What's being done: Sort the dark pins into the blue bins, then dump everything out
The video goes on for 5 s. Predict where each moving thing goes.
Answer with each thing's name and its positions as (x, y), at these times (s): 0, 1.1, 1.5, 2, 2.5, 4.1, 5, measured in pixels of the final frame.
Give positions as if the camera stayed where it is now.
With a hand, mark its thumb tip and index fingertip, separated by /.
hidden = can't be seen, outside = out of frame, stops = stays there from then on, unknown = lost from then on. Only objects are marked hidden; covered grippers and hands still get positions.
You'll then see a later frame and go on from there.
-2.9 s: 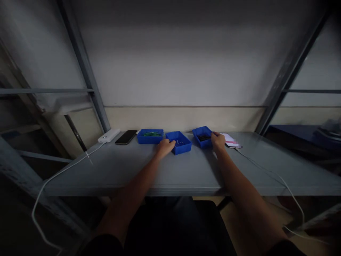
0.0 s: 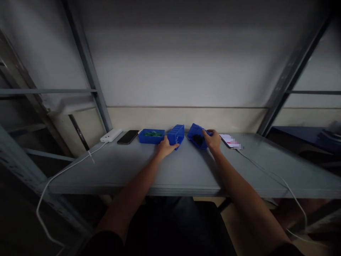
right hand: (204, 130)/(207, 131) (201, 131)/(205, 130) (201, 131)/(205, 130) (200, 131)/(204, 130) (200, 131)/(203, 130) (199, 132)/(201, 131) (198, 133)/(200, 131)

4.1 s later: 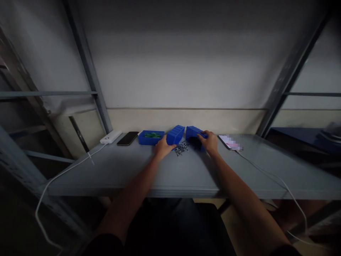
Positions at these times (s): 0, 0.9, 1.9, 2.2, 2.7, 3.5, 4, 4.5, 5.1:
blue plastic bin: (196, 137) (195, 135) (192, 134) (199, 137) (210, 137) (206, 138) (204, 135) (203, 133) (202, 133)
right hand: (198, 133)/(201, 133) (197, 134)/(199, 132) (195, 136)/(195, 133) (203, 133)/(203, 131) (219, 133)/(226, 135) (220, 133)/(219, 136) (208, 135)/(217, 132) (209, 138)/(214, 134) (201, 139)/(206, 132)

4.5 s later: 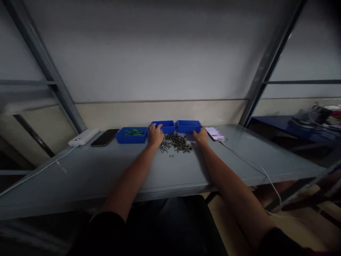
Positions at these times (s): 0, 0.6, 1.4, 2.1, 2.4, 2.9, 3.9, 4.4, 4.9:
blue plastic bin: (132, 135) (134, 135) (137, 133) (143, 131) (146, 131) (149, 132) (141, 127) (138, 126) (139, 129)
left hand: (161, 131)/(163, 125) (120, 131)/(117, 128) (129, 135)/(126, 137) (136, 133)/(131, 136) (142, 135)/(137, 136) (145, 138)/(140, 137) unknown
right hand: (195, 131)/(200, 126) (187, 132)/(192, 125) (182, 134)/(187, 129) (183, 134)/(186, 131) (182, 135)/(185, 133) (182, 136)/(185, 133) stops

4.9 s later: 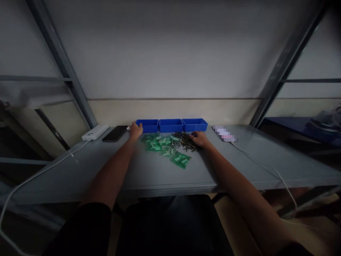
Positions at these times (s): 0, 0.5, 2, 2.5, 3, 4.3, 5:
small green plastic bag: hidden hidden (162, 136) (162, 132) (169, 133) stops
left hand: (141, 124)/(136, 122) (146, 126)/(142, 123) (158, 135)/(160, 131) (157, 128)/(158, 126) (166, 130)/(166, 131) (166, 138)/(171, 138) (167, 133)/(165, 132)
right hand: (189, 135)/(191, 134) (187, 131)/(188, 134) (172, 142)/(172, 136) (171, 135)/(171, 134) (173, 131)/(174, 134) (170, 131)/(170, 136) (171, 134)/(175, 133)

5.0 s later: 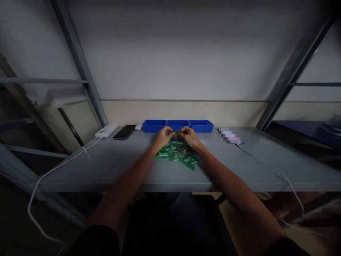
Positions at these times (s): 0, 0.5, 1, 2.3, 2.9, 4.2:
small green plastic bag: (176, 135) (176, 135) (177, 134) (177, 135) (176, 133) (166, 132)
left hand: (174, 133)/(173, 132) (175, 133)/(177, 132) (173, 133)/(176, 130) (175, 135)/(175, 133) (175, 134)/(177, 131) (161, 126)/(161, 123)

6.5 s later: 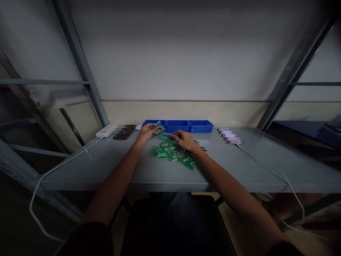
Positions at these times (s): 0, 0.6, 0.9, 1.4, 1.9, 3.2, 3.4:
small green plastic bag: (159, 129) (173, 133) (173, 135) stops
left hand: (159, 128)/(157, 126) (171, 138)/(169, 139) (171, 139)/(168, 141) (172, 138)/(171, 139) stops
right hand: (173, 136)/(173, 137) (178, 131)/(179, 134) (174, 136)/(177, 139) (174, 138)/(175, 140) (175, 138)/(176, 139) stops

